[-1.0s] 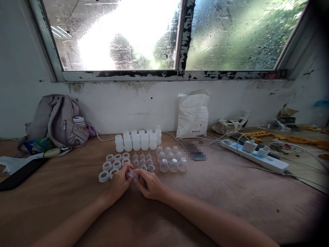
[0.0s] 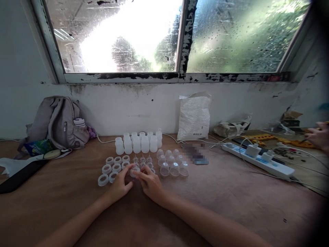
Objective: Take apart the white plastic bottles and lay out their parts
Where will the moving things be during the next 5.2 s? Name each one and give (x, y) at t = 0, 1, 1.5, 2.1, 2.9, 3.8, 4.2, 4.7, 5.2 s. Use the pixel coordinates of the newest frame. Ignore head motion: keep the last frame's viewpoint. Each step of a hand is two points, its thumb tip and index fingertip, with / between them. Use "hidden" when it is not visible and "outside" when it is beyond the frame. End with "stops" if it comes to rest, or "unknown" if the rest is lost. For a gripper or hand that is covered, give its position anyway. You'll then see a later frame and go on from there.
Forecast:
white plastic bottle: (151, 136) (151, 136) (150, 136) (148, 133) (136, 185) (135, 188) stops
clear silicone nipple: (135, 169) (135, 172) (135, 173) (133, 173) (129, 164) (135, 170) stops
left hand: (133, 178)/(135, 165) (135, 173)/(137, 170) (134, 172)/(137, 170) (133, 171)/(137, 169) (127, 165)/(131, 162) (137, 180)/(136, 167) (137, 181)/(137, 166) (132, 180)/(135, 167) (130, 176)/(136, 168)
right hand: (140, 177)/(131, 172) (143, 177)/(134, 175) (151, 128)/(150, 129) (150, 127)/(149, 128) (137, 183)/(140, 168) (135, 193)/(138, 167) stops

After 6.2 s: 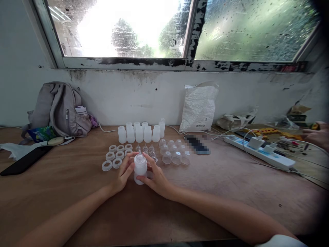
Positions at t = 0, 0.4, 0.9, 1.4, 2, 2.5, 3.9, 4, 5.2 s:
white plastic bottle: (140, 175) (140, 176) (139, 176) (138, 178) (138, 178) (141, 172) (135, 170) (134, 170) (140, 161)
white screw ring: (140, 161) (140, 163) (139, 162) (138, 164) (139, 164) (144, 158) (136, 153) (135, 154) (150, 153)
clear silicone nipple: (140, 156) (140, 158) (140, 158) (138, 159) (139, 160) (145, 155) (137, 149) (137, 149) (155, 149)
clear dome cap: (167, 158) (167, 158) (167, 158) (167, 158) (167, 158) (167, 158) (167, 158) (167, 158) (164, 139)
left hand: (134, 163)/(138, 154) (135, 163)/(138, 153) (132, 160)/(137, 153) (131, 159)/(136, 152) (133, 160)/(136, 153) (148, 183)/(149, 176) (140, 176)/(141, 175) (140, 176)/(140, 176) (144, 164)/(141, 157)
right hand: (139, 180)/(142, 154) (139, 180)/(144, 153) (138, 181)/(143, 154) (139, 183)/(142, 156) (139, 182)/(141, 159) (147, 162)/(141, 156) (126, 155)/(128, 154) (127, 154)/(128, 154) (168, 141)/(165, 133)

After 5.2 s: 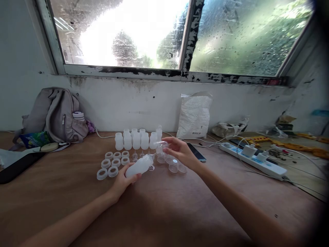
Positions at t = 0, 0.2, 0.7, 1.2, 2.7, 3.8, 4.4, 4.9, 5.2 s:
white plastic bottle: (137, 169) (139, 170) (139, 184) (141, 193) (152, 132) hidden (151, 134) stops
white screw ring: (148, 161) (151, 163) (155, 184) (161, 193) hidden hidden (151, 130) stops
clear silicone nipple: (152, 157) (155, 160) (162, 183) (169, 193) hidden hidden hidden hidden hidden
clear dome cap: (161, 148) (161, 156) (163, 183) (169, 192) (153, 123) hidden (151, 126) stops
white screw ring: (113, 172) (113, 172) (113, 172) (113, 172) (113, 172) (113, 172) (117, 172) (132, 171) (128, 170)
clear silicone nipple: hidden hidden (143, 166) (143, 166) (143, 166) (143, 166) (143, 167) (142, 168) (132, 182)
left hand: (141, 173)/(138, 165) (142, 175)/(140, 167) (143, 188)/(140, 179) (145, 201)/(144, 187) (135, 171)/(137, 170) (140, 184)/(143, 185) (119, 178)/(120, 176) (134, 177)/(135, 169) (129, 177)/(129, 165)
right hand: (165, 149)/(162, 141) (164, 160)/(161, 151) (162, 192)/(157, 177) (167, 204)/(163, 185) (151, 126)/(154, 122) (150, 128)/(148, 125) (144, 173)/(139, 167) (145, 176)/(140, 169) (142, 186)/(132, 181)

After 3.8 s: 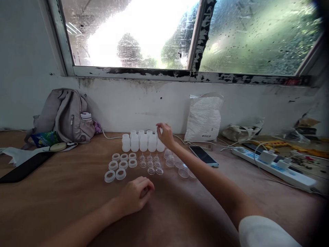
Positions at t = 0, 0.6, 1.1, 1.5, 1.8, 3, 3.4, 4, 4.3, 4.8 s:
white screw ring: (121, 174) (125, 175) (141, 176) (137, 175) (140, 180) (142, 181) (139, 177) (141, 180) (143, 181) (143, 183)
clear silicone nipple: (151, 170) (152, 171) (151, 172) (142, 188) (142, 191) (144, 179) (140, 176) (142, 179) (144, 184) (143, 186)
left hand: (151, 190)/(154, 191) (127, 182)/(129, 180) (143, 182)/(144, 173) (139, 182)/(138, 169) (142, 188)/(143, 175) (142, 184)/(140, 178) (139, 178)/(137, 177) (140, 183)/(140, 179) (141, 182)/(142, 177) (144, 182)/(144, 184)
right hand: (159, 130)/(156, 127) (153, 178)/(148, 171) (154, 181)/(148, 173) (152, 192)/(141, 186) (156, 195)/(144, 195) (145, 174)/(145, 176) (144, 183)/(141, 175) (146, 185)/(142, 177) (148, 182)/(143, 177) (146, 183)/(144, 181)

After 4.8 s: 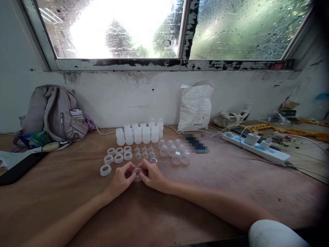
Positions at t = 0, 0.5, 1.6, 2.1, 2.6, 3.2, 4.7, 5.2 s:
left hand: (137, 171)/(138, 173) (136, 171)/(139, 171) (135, 173)/(137, 170) (135, 172)/(137, 168) (135, 171)/(137, 171) (135, 172)/(136, 168) (131, 175)/(134, 171) (131, 176)/(135, 171)
right hand: (140, 172)/(138, 170) (139, 172)/(138, 170) (140, 174)/(137, 167) (141, 172)/(137, 167) (140, 171)/(138, 169) (141, 173)/(137, 168) (137, 182)/(133, 174) (140, 185)/(134, 178)

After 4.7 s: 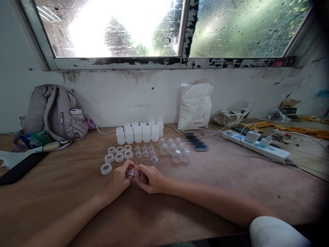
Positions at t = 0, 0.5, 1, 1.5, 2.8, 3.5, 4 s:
white screw ring: (133, 174) (134, 176) (133, 172) (136, 165) (132, 166) (157, 140) (157, 149)
clear silicone nipple: (133, 172) (134, 174) (134, 167) (136, 163) (130, 163) (155, 137) (156, 145)
white plastic bottle: (143, 126) (143, 126) (143, 126) (143, 126) (144, 124) (159, 156) (162, 163)
left hand: (131, 174)/(134, 169) (132, 174)/(135, 169) (134, 170)/(137, 166) (136, 168)/(137, 161) (132, 165)/(131, 163) (154, 135)/(154, 135) (156, 147)/(155, 144)
right hand: (138, 181)/(134, 173) (140, 183)/(135, 176) (139, 177)/(133, 173) (145, 171)/(137, 168) (142, 117)/(143, 116) (162, 157)/(161, 149) (160, 160)/(159, 147)

